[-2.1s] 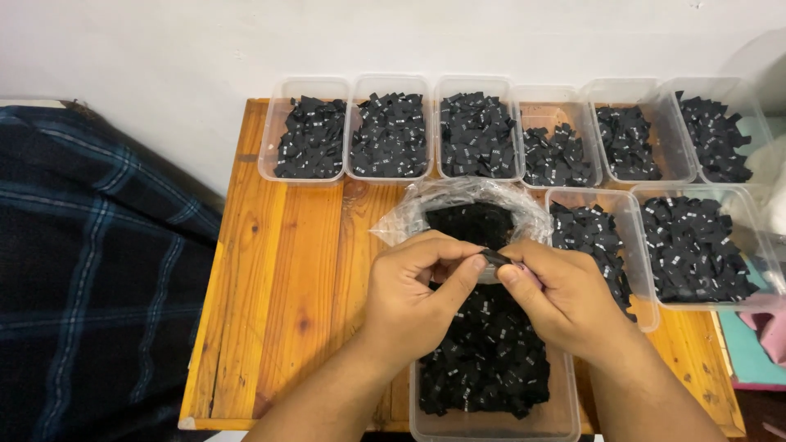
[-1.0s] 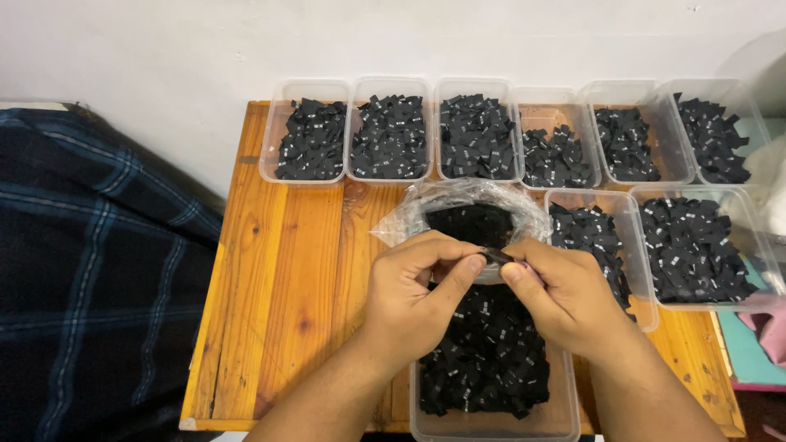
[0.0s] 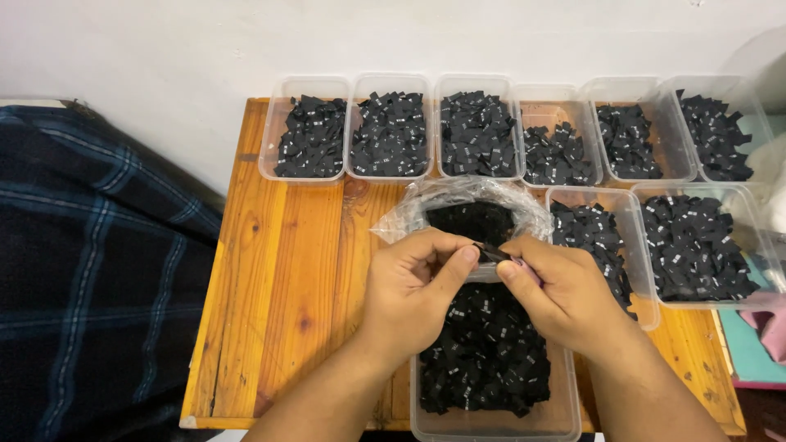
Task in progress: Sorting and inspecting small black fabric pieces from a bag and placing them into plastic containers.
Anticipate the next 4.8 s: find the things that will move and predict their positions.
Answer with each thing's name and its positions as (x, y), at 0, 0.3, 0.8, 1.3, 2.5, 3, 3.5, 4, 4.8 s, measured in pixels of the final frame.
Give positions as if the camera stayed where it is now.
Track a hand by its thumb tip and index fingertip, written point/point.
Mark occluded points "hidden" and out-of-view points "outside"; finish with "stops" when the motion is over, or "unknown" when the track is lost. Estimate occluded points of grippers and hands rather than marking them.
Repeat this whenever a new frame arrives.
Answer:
pink-handled thread snips: (513, 260) (512, 263) (512, 263) (514, 264) (525, 255) (548, 266) stops
small black fabric piece: (476, 248) (482, 253) (482, 254) (483, 254) (461, 243) (485, 250) (498, 260) stops
left hand: (473, 248)/(481, 248) (483, 256)/(488, 255) (482, 257)/(489, 258) (481, 256)/(491, 257) (463, 251)/(469, 232) (483, 257)/(477, 246) (493, 270)/(488, 264) (498, 271)/(493, 261) (493, 262)/(492, 247)
right hand: (509, 260)/(497, 268) (506, 265)/(496, 273) (506, 264)/(497, 275) (506, 262)/(496, 273) (511, 254)/(495, 219) (509, 256)/(505, 246) (513, 262)/(508, 254) (511, 265)/(511, 266) (509, 266)/(509, 262)

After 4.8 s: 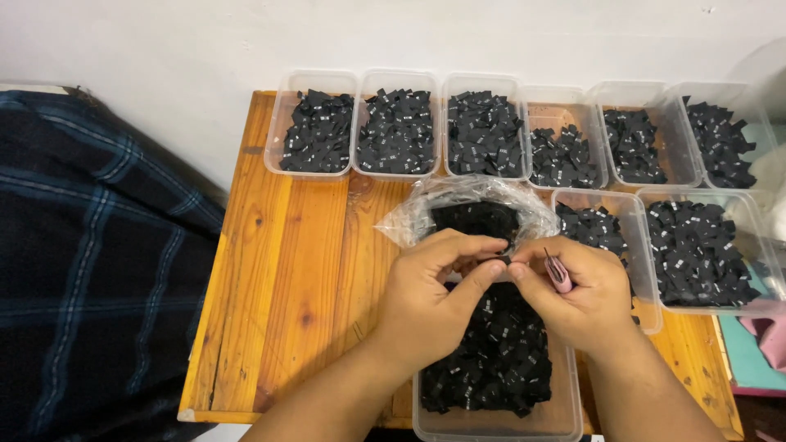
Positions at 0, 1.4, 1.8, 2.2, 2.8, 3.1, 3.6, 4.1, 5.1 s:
pink-handled thread snips: (558, 273) (516, 266) (517, 265) (517, 265) (518, 263) stops
small black fabric piece: (505, 259) (485, 253) (486, 253) (486, 254) (487, 254) (491, 254) (495, 257) stops
left hand: (502, 261)/(501, 246) (484, 256)/(490, 260) (485, 256)/(489, 260) (486, 257)/(488, 256) (489, 254)/(491, 252) (492, 256)/(493, 250) (495, 258)/(495, 250) (498, 261)/(497, 253) (496, 261)/(500, 258)
right hand: (515, 266)/(516, 262) (514, 274)/(494, 264) (515, 273)/(498, 271) stops

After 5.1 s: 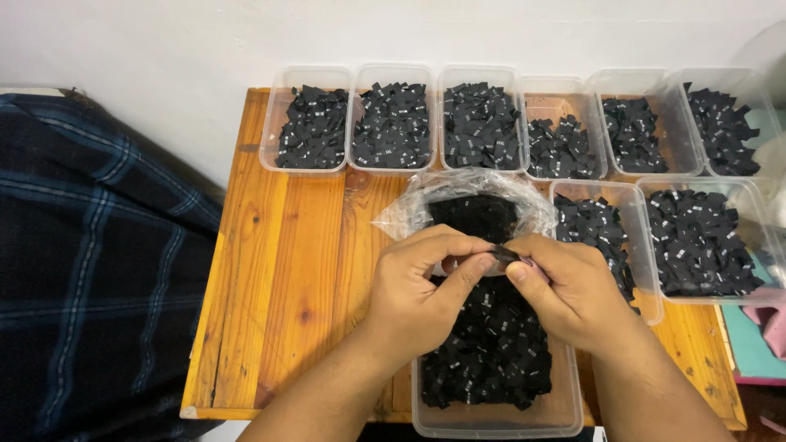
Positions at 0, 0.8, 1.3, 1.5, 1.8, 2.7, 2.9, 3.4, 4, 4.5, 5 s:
small black fabric piece: (493, 252) (493, 253) (494, 254) (493, 254) (493, 254) (493, 255) (493, 254) (472, 234) (473, 233) (477, 237) (481, 239)
left hand: (491, 254)/(495, 251) (491, 253)/(497, 257) (491, 255)/(498, 259) (492, 257)/(498, 261) (491, 258)/(498, 259) (490, 256)/(496, 260) (490, 255)/(495, 258) (470, 239)/(474, 222) (470, 245)/(466, 220) (479, 240)/(479, 226) (479, 240)/(484, 233)
right hand: (514, 260)/(496, 263) (514, 262)/(497, 265) (512, 264)/(498, 266) (509, 264)/(498, 264) (507, 260)/(494, 263) (509, 256)/(496, 267) (514, 257)/(499, 265) (511, 255)/(517, 226) (511, 253)/(503, 225) (503, 250)/(487, 234) (507, 251)/(485, 240)

